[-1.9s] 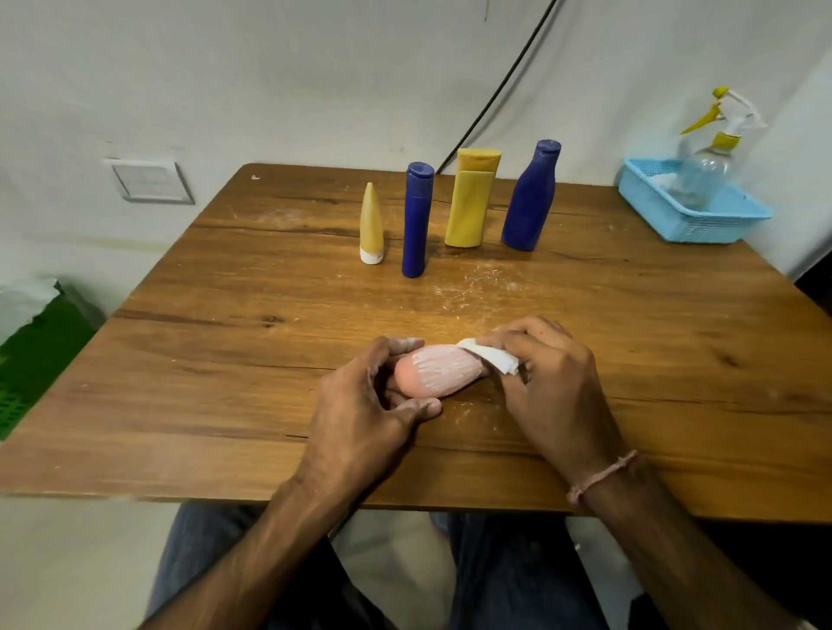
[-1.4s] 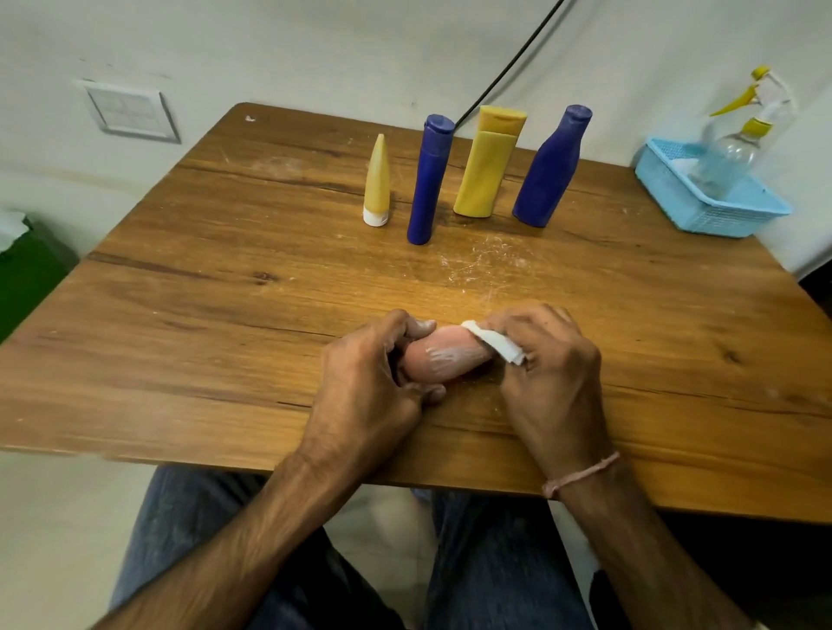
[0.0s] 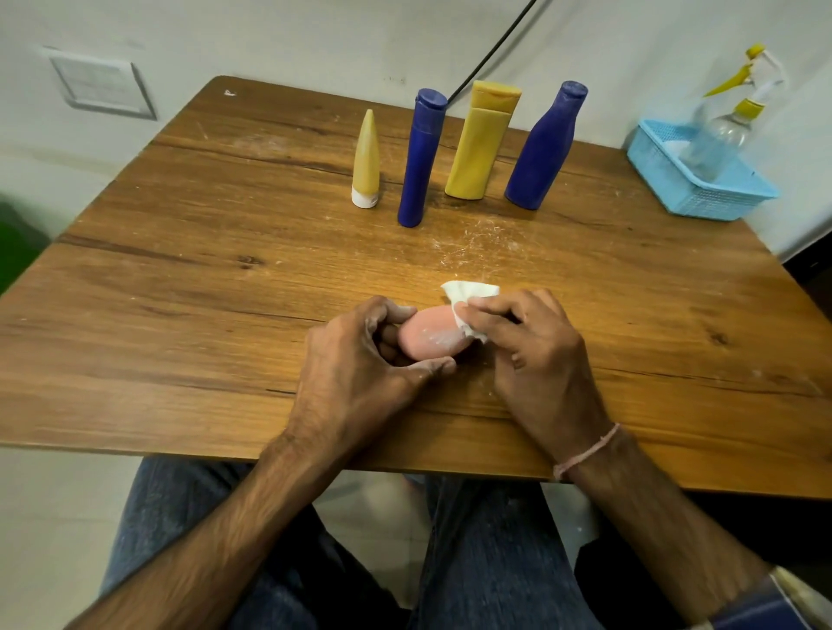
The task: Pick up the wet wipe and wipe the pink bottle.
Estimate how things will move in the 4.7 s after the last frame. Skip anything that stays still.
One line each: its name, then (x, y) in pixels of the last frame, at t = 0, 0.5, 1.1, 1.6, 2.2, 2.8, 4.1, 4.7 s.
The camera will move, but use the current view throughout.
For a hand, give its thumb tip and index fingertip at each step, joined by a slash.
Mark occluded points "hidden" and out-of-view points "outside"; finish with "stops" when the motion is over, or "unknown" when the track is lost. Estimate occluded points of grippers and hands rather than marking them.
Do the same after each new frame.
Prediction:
pink bottle: (438, 331) (423, 334) (437, 330) (445, 326) (444, 329) (441, 312) (438, 315) (439, 301)
white wet wipe: (468, 301) (444, 310) (465, 316) (496, 302) (484, 311) (479, 283) (487, 287) (419, 309)
left hand: (456, 364)/(419, 319) (438, 355)/(414, 331) (452, 354)/(420, 324) (457, 355)/(420, 324) (464, 343)/(426, 336) (432, 350)/(428, 274) (439, 357)/(423, 288) (435, 337)/(417, 289)
right hand: (505, 327)/(474, 301) (463, 343)/(427, 321) (510, 341)/(476, 314) (524, 327)/(496, 298) (506, 334)/(480, 306) (491, 293)/(472, 267) (500, 303)/(482, 275) (459, 343)/(420, 322)

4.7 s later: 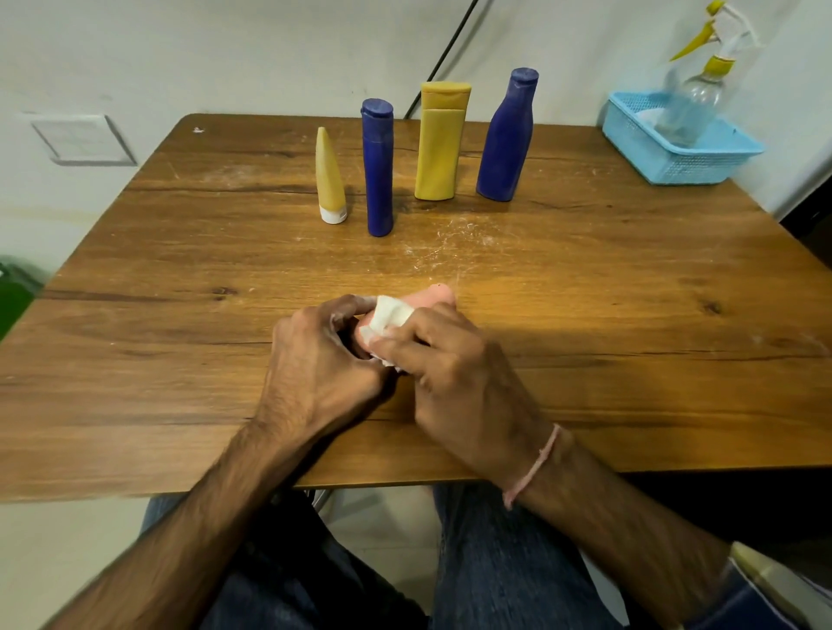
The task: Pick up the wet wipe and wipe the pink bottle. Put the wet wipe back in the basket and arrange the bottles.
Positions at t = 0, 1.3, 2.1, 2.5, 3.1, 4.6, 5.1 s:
white wet wipe: (387, 320) (446, 286) (457, 288) (445, 291) (439, 283) (586, 224) (720, 137)
left hand: (409, 345)/(387, 299) (420, 345)/(385, 292) (417, 355)/(384, 286) (425, 333)/(393, 301) (423, 320)/(409, 322) unknown
right hand: (431, 348)/(391, 332) (472, 304)/(444, 284) (487, 297)/(460, 269) (454, 310)/(440, 279) (458, 295)/(434, 276) (601, 221)/(588, 217) (726, 148)/(723, 133)

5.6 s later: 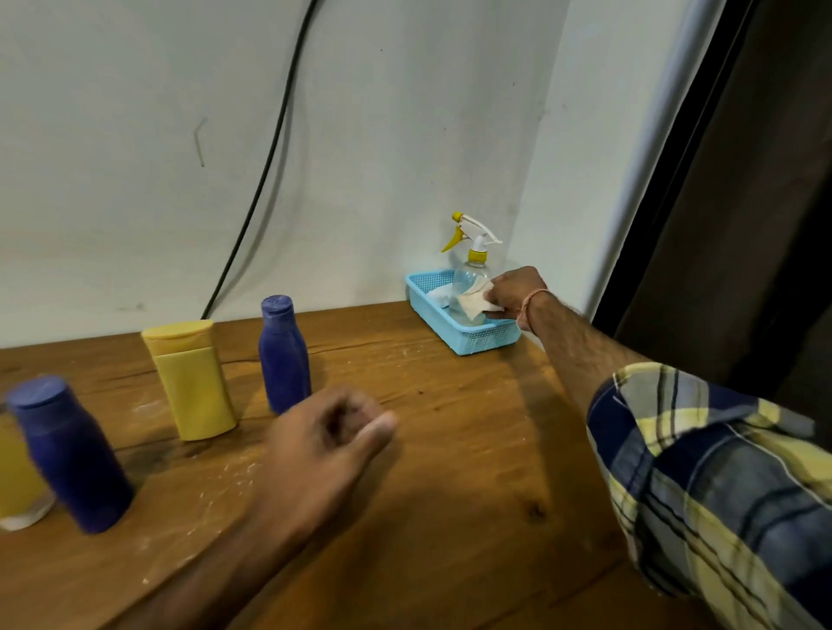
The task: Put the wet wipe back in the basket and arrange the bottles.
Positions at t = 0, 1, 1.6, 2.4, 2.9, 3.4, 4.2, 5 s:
pink bottle: hidden outside outside outside outside outside outside (20, 326)
white wet wipe: (477, 301) (458, 313) (462, 319) (462, 319) hidden hidden hidden hidden
small yellow tube with white cap: (16, 478) (16, 478) (16, 478) (16, 478) (16, 478) (16, 478) (56, 328) hidden
left hand: (427, 385)/(425, 390) (453, 319)/(431, 296) (121, 293)/(120, 267) (105, 317)/(123, 311) outside outside (20, 365)/outside (51, 357)/(9, 328)
right hand: (488, 298)/(491, 290) (452, 298)/(452, 291) (284, 389)/(314, 350) (281, 394)/(303, 369) (281, 414)/(318, 367) outside (8, 374)/(32, 368) unknown

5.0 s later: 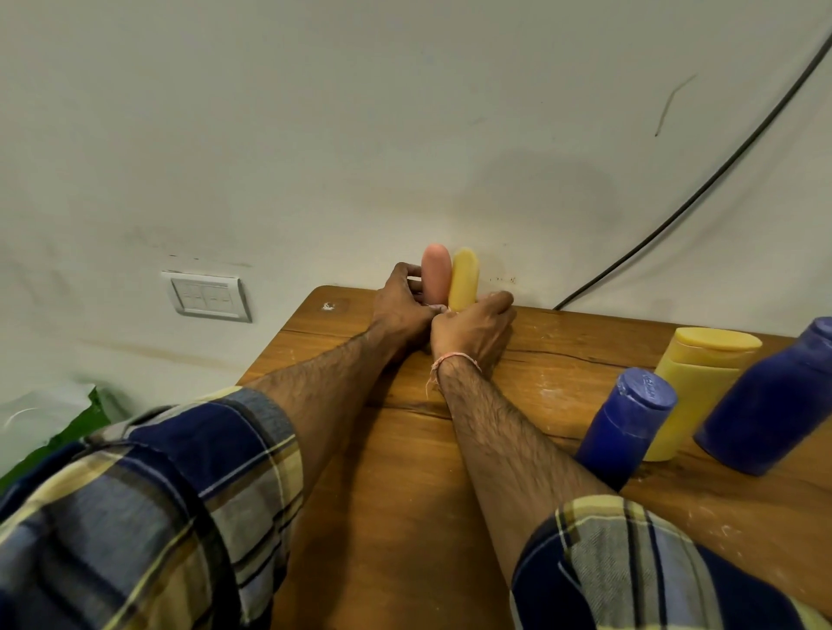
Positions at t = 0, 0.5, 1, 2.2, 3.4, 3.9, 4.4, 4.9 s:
flat yellow bottle: (693, 390) (693, 390) (693, 390) (638, 343) (494, 270) stops
slim blue bottle: (621, 433) (621, 433) (621, 433) (621, 433) (621, 433) (621, 433) (621, 433) (557, 273)
left hand: (452, 312)/(421, 277) (444, 311)/(420, 281) (450, 319)/(417, 279) (443, 355)/(399, 305) (442, 322)/(414, 275) stops

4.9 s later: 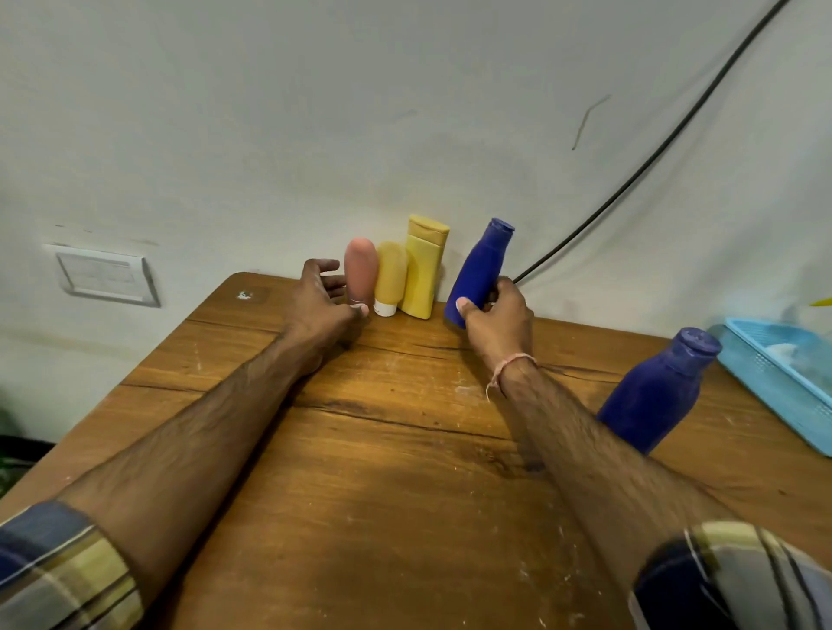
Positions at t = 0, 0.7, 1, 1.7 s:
slim blue bottle: (478, 273) (453, 273) stops
wide blue bottle with narrow neck: (654, 396) (654, 396) (654, 396) (628, 377)
right hand: (457, 303)/(483, 281) (441, 305)/(466, 279) (483, 360)/(515, 331) (564, 375)/(629, 385)

